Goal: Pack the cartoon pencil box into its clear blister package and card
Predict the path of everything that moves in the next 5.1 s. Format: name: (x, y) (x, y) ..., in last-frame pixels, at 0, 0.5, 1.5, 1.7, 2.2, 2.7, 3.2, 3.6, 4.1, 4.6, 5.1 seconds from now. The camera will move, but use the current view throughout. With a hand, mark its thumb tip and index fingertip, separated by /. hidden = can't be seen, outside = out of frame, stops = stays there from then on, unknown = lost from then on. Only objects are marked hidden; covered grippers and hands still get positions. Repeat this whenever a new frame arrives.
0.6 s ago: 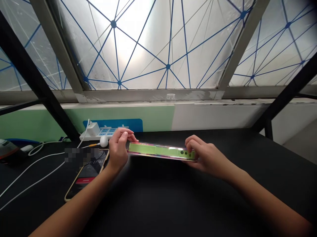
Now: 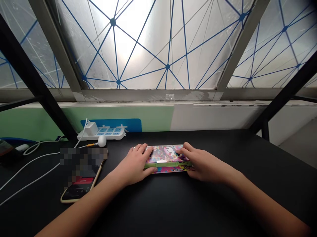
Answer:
colorful cartoon backing card: (167, 170) (169, 170) (165, 146) (162, 149) (162, 155) (162, 155) (182, 155) (183, 154) (187, 154) (202, 154) (192, 151)
green cartoon pencil box: (167, 157) (168, 157) (161, 152) (158, 158) (153, 157) (149, 156) (144, 156) (144, 156) (144, 156) (144, 156) (145, 153)
clear plastic blister tray: (168, 155) (169, 156) (162, 154) (159, 159) (153, 154) (148, 150) (143, 146) (143, 146) (143, 146) (143, 146) (148, 154)
left hand: (156, 168)/(154, 149) (156, 168)/(155, 149) (147, 167)/(154, 149) (147, 166)/(151, 151) (152, 173)/(150, 150) (151, 167)/(146, 148) (150, 167)/(146, 149) (150, 170)/(148, 150) (149, 170)/(147, 150) (150, 170)/(147, 151) (151, 172)/(145, 150)
right hand: (192, 169)/(179, 157) (178, 157)/(175, 148) (179, 157)/(179, 149) (177, 159)/(174, 153) (167, 180)/(158, 159) (171, 182)/(162, 158) (185, 162)/(180, 154) (162, 180)/(156, 154) (172, 172)/(162, 159) (184, 162)/(178, 154) (167, 168)/(160, 150)

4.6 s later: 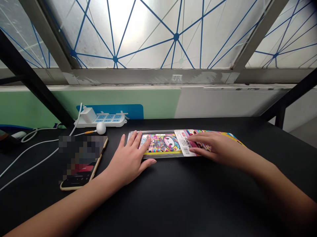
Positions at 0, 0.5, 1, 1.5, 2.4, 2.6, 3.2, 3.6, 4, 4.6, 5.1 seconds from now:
colorful cartoon backing card: (212, 142) (200, 139) (215, 140) (216, 144) (160, 174) (158, 170) (163, 178) stops
green cartoon pencil box: (158, 144) (150, 142) (147, 141) (147, 141) (147, 141) (147, 141) (147, 141) (147, 141) (147, 141) (153, 141) (153, 140)
clear plastic blister tray: (160, 144) (152, 142) (157, 145) stops
left hand: (154, 159)/(150, 139) (155, 161)/(149, 138) (153, 156)/(145, 136) (148, 151)/(144, 135) (143, 147)/(146, 136) (147, 151)/(147, 136) (149, 152)/(149, 136) (148, 152)/(149, 137) (151, 163)/(149, 137) (150, 158)/(148, 133) (147, 145)/(142, 122)
right hand: (192, 150)/(184, 142) (172, 157)/(165, 138) (195, 147)/(178, 137) (202, 146)/(183, 135) (135, 198)/(128, 174) (138, 199)/(128, 174) (137, 199)/(127, 176) (140, 185)/(135, 182) (169, 140)/(168, 134) (167, 142)/(168, 131) (167, 142)/(171, 126)

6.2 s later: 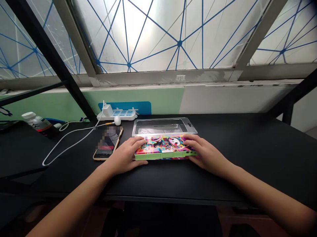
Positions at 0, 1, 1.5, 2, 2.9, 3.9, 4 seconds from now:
green cartoon pencil box: (165, 147) (170, 151) (171, 150) (172, 148) (174, 147) (167, 144) (167, 144)
left hand: (145, 161)/(148, 142) (147, 164)/(139, 128) (148, 163)/(142, 130) (146, 157)/(137, 127) (146, 149)/(146, 138) (147, 153)/(143, 134) (147, 158)/(143, 131)
right hand: (188, 153)/(182, 144) (196, 133)/(198, 136) (197, 134)/(197, 130) (205, 135)/(198, 133) (194, 142)/(193, 137) (163, 141)/(165, 138) (163, 140)/(163, 138)

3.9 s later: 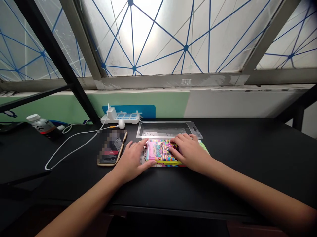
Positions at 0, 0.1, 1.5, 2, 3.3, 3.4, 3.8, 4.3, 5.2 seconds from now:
green cartoon pencil box: (173, 151) (173, 151) (174, 152) (175, 152) (178, 152) (178, 152) (177, 152) (179, 142) (168, 129)
left hand: (153, 160)/(149, 139) (153, 165)/(149, 136) (153, 164)/(147, 133) (150, 154)/(153, 149) (146, 152)/(146, 138) (145, 152)/(146, 137) (148, 156)/(144, 135) (155, 151)/(147, 125) (155, 137)/(150, 125)
right hand: (170, 147)/(171, 144) (169, 147)/(170, 143) (170, 147)/(171, 144) (171, 145)/(171, 140) (208, 162)/(204, 144) (209, 161)/(204, 145) (206, 163)/(204, 145) (209, 153)/(207, 140) (187, 136)/(185, 131)

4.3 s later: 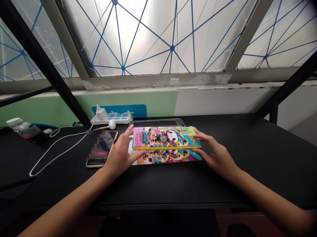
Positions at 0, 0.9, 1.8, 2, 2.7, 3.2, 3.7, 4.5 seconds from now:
colorful cartoon backing card: (166, 155) (166, 155) (168, 159) (171, 164) (205, 144) (208, 146) (214, 142) (206, 149)
green cartoon pencil box: (166, 138) (158, 127) (154, 127) (154, 127) (153, 137) (154, 140) (156, 141) (157, 142)
clear plastic blister tray: (158, 123) (158, 123) (158, 123) (158, 123) (156, 136) (158, 141) stops
left hand: (144, 149)/(134, 124) (145, 135)/(141, 124) (153, 136)/(152, 127) (152, 136)/(151, 125) (151, 139)/(150, 133) (152, 145)/(152, 136) (152, 145)/(152, 136) (158, 148)/(158, 137)
right hand: (194, 147)/(193, 135) (175, 133)/(173, 129) (164, 153)/(164, 145) (165, 150)/(169, 147) (192, 131)/(199, 136) (187, 133)/(191, 137) (192, 131)/(196, 134) (183, 133)/(188, 137)

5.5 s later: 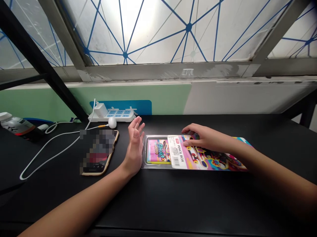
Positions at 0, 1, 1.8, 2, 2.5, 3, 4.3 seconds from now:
colorful cartoon backing card: (211, 153) (186, 151) (185, 152) (184, 151) (174, 144) (178, 152) (181, 161)
green cartoon pencil box: (162, 151) hidden hidden hidden (174, 138) (178, 143) (180, 143)
clear plastic blister tray: (160, 152) hidden hidden hidden (175, 135) (179, 140) (181, 144)
left hand: (134, 128)/(140, 116) (147, 134)/(137, 122) (141, 125)/(145, 126) (143, 125)/(146, 125) (132, 124)/(148, 132) (150, 131)/(154, 136) (159, 156)/(166, 131)
right hand: (184, 143)/(181, 134) (199, 136)/(199, 137) (196, 139)/(199, 140) (197, 139)/(202, 138) (202, 141)/(214, 142) (203, 152)/(198, 140) (196, 150)/(192, 132)

